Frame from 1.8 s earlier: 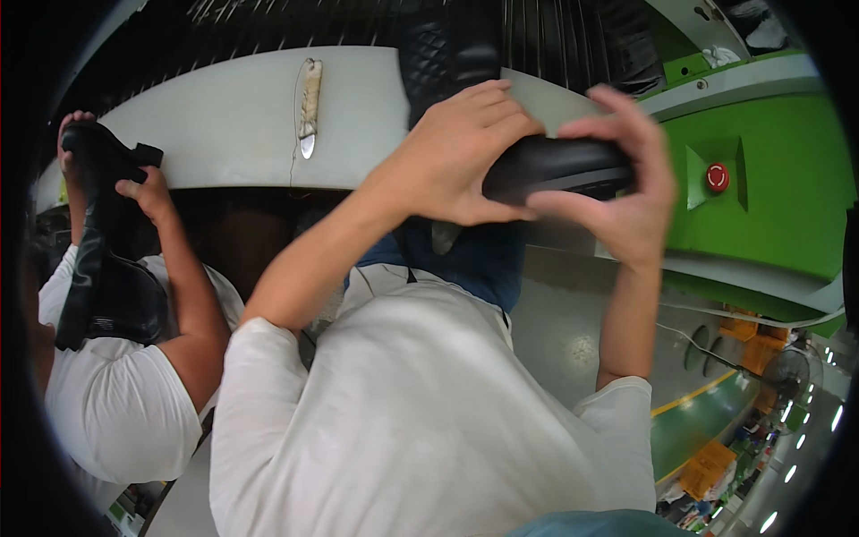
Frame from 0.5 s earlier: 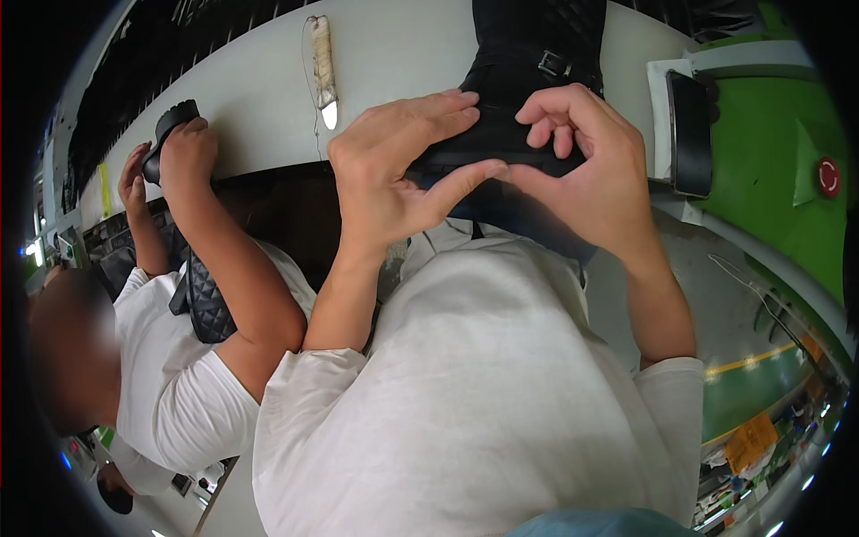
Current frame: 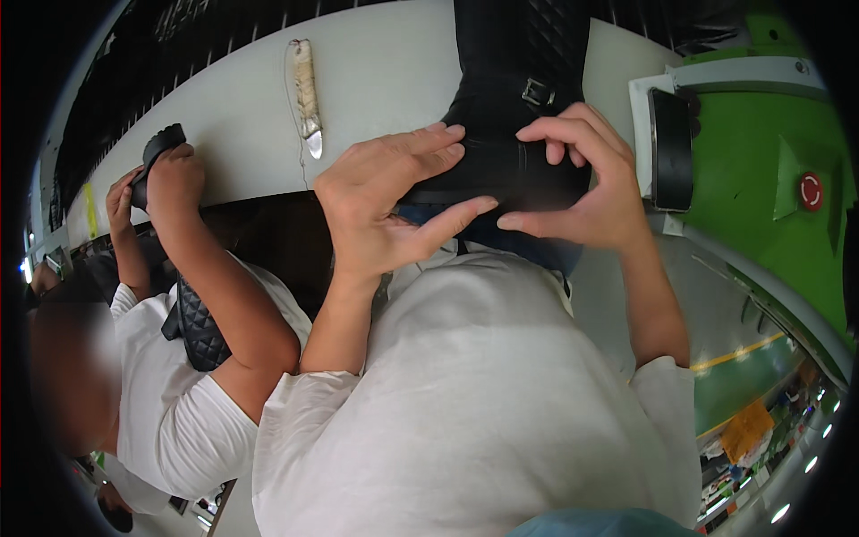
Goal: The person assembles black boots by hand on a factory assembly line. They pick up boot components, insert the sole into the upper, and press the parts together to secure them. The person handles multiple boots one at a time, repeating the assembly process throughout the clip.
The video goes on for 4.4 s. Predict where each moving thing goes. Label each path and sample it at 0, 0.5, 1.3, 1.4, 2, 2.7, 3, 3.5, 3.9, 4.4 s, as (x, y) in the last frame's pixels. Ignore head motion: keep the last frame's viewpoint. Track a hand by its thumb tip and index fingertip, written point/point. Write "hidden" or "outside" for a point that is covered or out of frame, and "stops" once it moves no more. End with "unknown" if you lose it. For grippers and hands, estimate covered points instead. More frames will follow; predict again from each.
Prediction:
black quilted tall boot: (517, 101) (522, 100) (512, 113) (524, 139) (388, 87) (351, 28) (221, 111) hidden hidden hidden
left hand: (473, 197)/(446, 157) (391, 141)/(404, 173) (564, 79)/outside (625, 87)/outside unknown
right hand: (508, 215)/(528, 144) (555, 129)/(547, 107) (628, 82)/(559, 61) (665, 48)/(566, 46) outside/(479, 4) (540, 74)/(536, 93) (550, 79)/(544, 102) (517, 90)/(528, 104) (516, 94)/(528, 107) (525, 97)/(534, 109)

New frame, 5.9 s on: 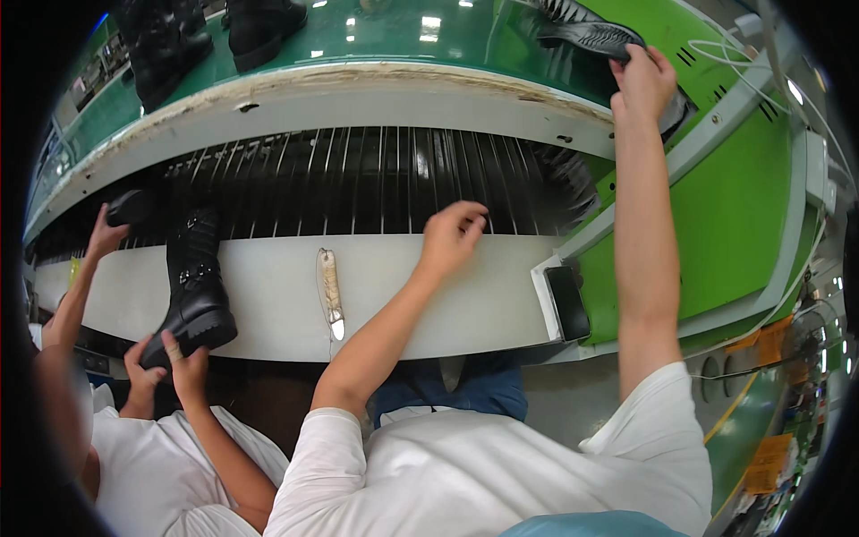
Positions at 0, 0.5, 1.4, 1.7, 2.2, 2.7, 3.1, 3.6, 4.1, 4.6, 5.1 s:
black rubber sole: (593, 38) (649, 340) (445, 285) (435, 283) (425, 280) (440, 298) stops
black quilted boot upper with buckles: hidden hidden hidden hidden (514, 193) (528, 208) (559, 283) (576, 293) (577, 299) (557, 293) (572, 295)
left hand: (481, 220)/(484, 210) (545, 207)/(534, 191) (428, 225)/(427, 222) (427, 219)/(431, 215) (420, 214)/(421, 209) (499, 249)/(474, 165) (525, 336)/(517, 241) (561, 370)/(603, 185) (582, 255)/(598, 247) (597, 248)/(609, 234) (582, 285)/(588, 238)
right hand: (631, 44)/(644, 47) (579, 208)/(598, 169) (538, 193)/(560, 186) (541, 193)/(556, 191) (513, 151)/(506, 153) (544, 164)/(528, 155) (642, 205)/(591, 247) (582, 262)/(569, 282) (605, 246)/(610, 223) (545, 276)/(546, 256) (599, 341)/(604, 325)

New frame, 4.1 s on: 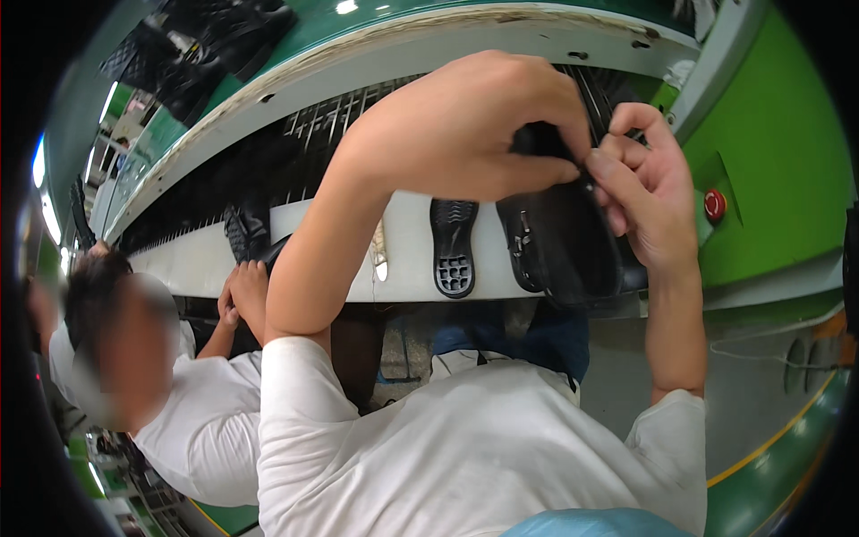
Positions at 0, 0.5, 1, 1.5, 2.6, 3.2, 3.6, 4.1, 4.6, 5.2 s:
black rubber sole: (454, 235) (454, 235) (454, 235) (454, 235) (454, 235) (454, 235) (447, 232) (452, 230) (459, 168) (463, 171)
black quilted boot upper with buckles: (561, 222) (565, 222) (544, 216) (552, 251) (563, 350) (550, 328) (565, 319) (545, 343) (523, 338) (522, 338)
left hand: (553, 165)/(576, 153) (565, 152)/(579, 133) (539, 197)/(552, 142) (533, 263)/(552, 174) (602, 299)/(573, 235) (550, 187)/(558, 149) (447, 169)/(440, 165) (473, 162)/(483, 140) (504, 215)/(488, 148) (502, 213)/(488, 152)
right hand: (592, 153)/(603, 127) (570, 208)/(574, 186) (606, 280)/(598, 256) (617, 352)/(618, 328) (565, 230)/(524, 232) (575, 254)/(516, 246) (588, 234)/(516, 240) (580, 262)/(501, 261) (551, 270)/(485, 275) (547, 272)/(483, 279)

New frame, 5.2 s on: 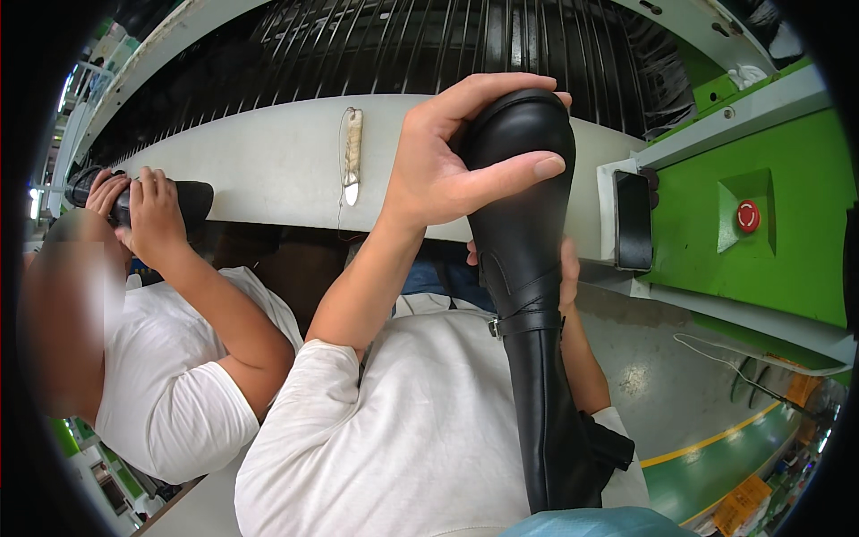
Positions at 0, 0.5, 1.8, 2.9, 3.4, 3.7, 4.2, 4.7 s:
black rubber sole: (526, 97) (523, 97) (567, 126) (529, 221) (483, 222) (458, 328) (472, 269) (455, 274)
black quilted boot upper with buckles: (533, 311) (533, 313) (538, 344) (560, 336) (614, 294) (564, 198) (496, 169) (495, 179)
left hand: (551, 162)/(548, 81) (552, 163)/(545, 88) (593, 218)/(589, 125) (463, 304)/(474, 214) (470, 291)/(466, 207) (448, 333)/(448, 249) (471, 278)/(457, 233) (473, 281)/(461, 228)
right hand: (570, 236)/(487, 224) (564, 238)/(490, 220) (574, 269)/(511, 206) (577, 260)/(577, 243) (603, 245)/(593, 196) (608, 232)/(605, 205) (545, 238)/(547, 195) (494, 275)/(475, 270)

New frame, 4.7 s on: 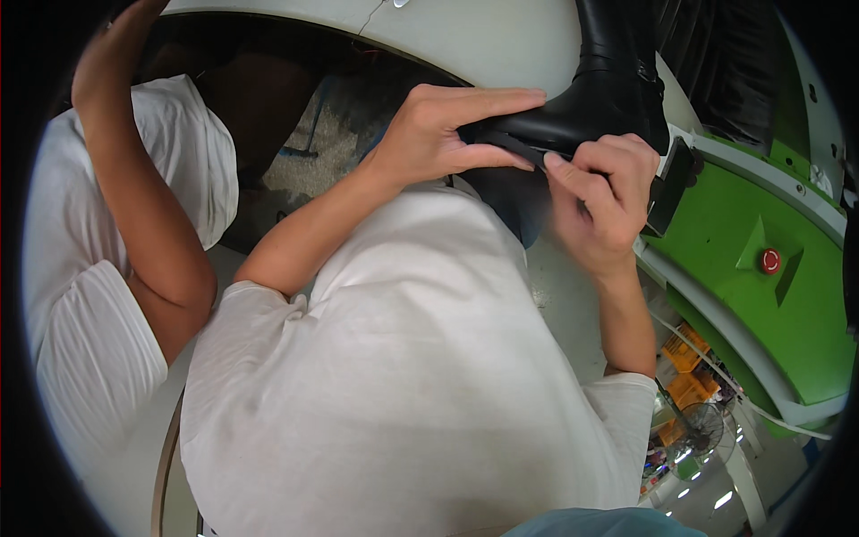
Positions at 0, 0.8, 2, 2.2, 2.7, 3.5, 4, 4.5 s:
black rubber sole: (534, 153) (555, 144) (591, 162) (584, 165) (622, 148) (701, 241) (719, 192) (723, 200)
black quilted boot upper with buckles: (615, 74) (618, 69) (633, 72) (632, 67) (633, 70) (747, 78) (719, 99) (727, 117)
left hand: (516, 164)/(539, 98) (537, 155)/(552, 97) (577, 165)/(591, 113) (578, 167)/(587, 123) (574, 156)/(580, 108) (723, 158)/(787, 133) (717, 170)/(755, 98) (717, 182)/(750, 119)
right hand: (546, 169)/(546, 156) (566, 155)/(583, 131) (611, 161)/(632, 145) (606, 160)/(631, 132) (664, 98)/(663, 80) (775, 201)/(800, 170) (746, 191)/(734, 137) (743, 194)/(734, 151)

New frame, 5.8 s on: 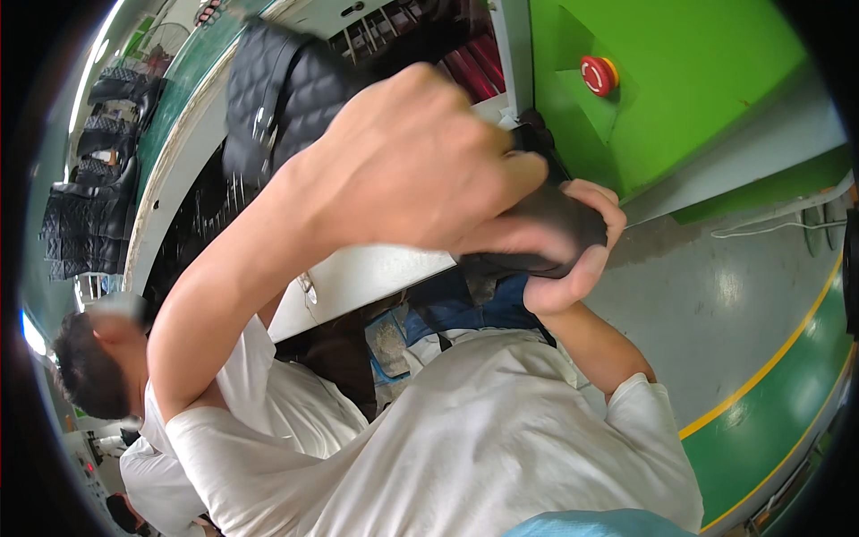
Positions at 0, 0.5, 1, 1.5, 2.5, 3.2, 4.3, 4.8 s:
black rubber sole: (584, 235) (577, 273) hidden hidden (413, 280) (414, 278) (421, 268) (442, 255)
black quilted boot upper with buckles: (389, 141) (450, 91) (489, 169) (433, 118) (350, 221) (362, 244) (355, 239) (352, 236)
left hand: (526, 237)/(480, 173) (559, 233)/(532, 151) (458, 350)/(485, 283) (454, 339)/(440, 232) (388, 313)/(344, 247) (419, 285)/(383, 246) (405, 282)/(382, 256) (446, 264)/(416, 214)
right hand: (588, 252)/(576, 186) (514, 278)/(592, 223) (460, 271)/(473, 217) (477, 265)/(484, 209) (450, 258)/(413, 203) (437, 267)/(421, 261) (436, 267)/(408, 218) (443, 261)/(415, 197)

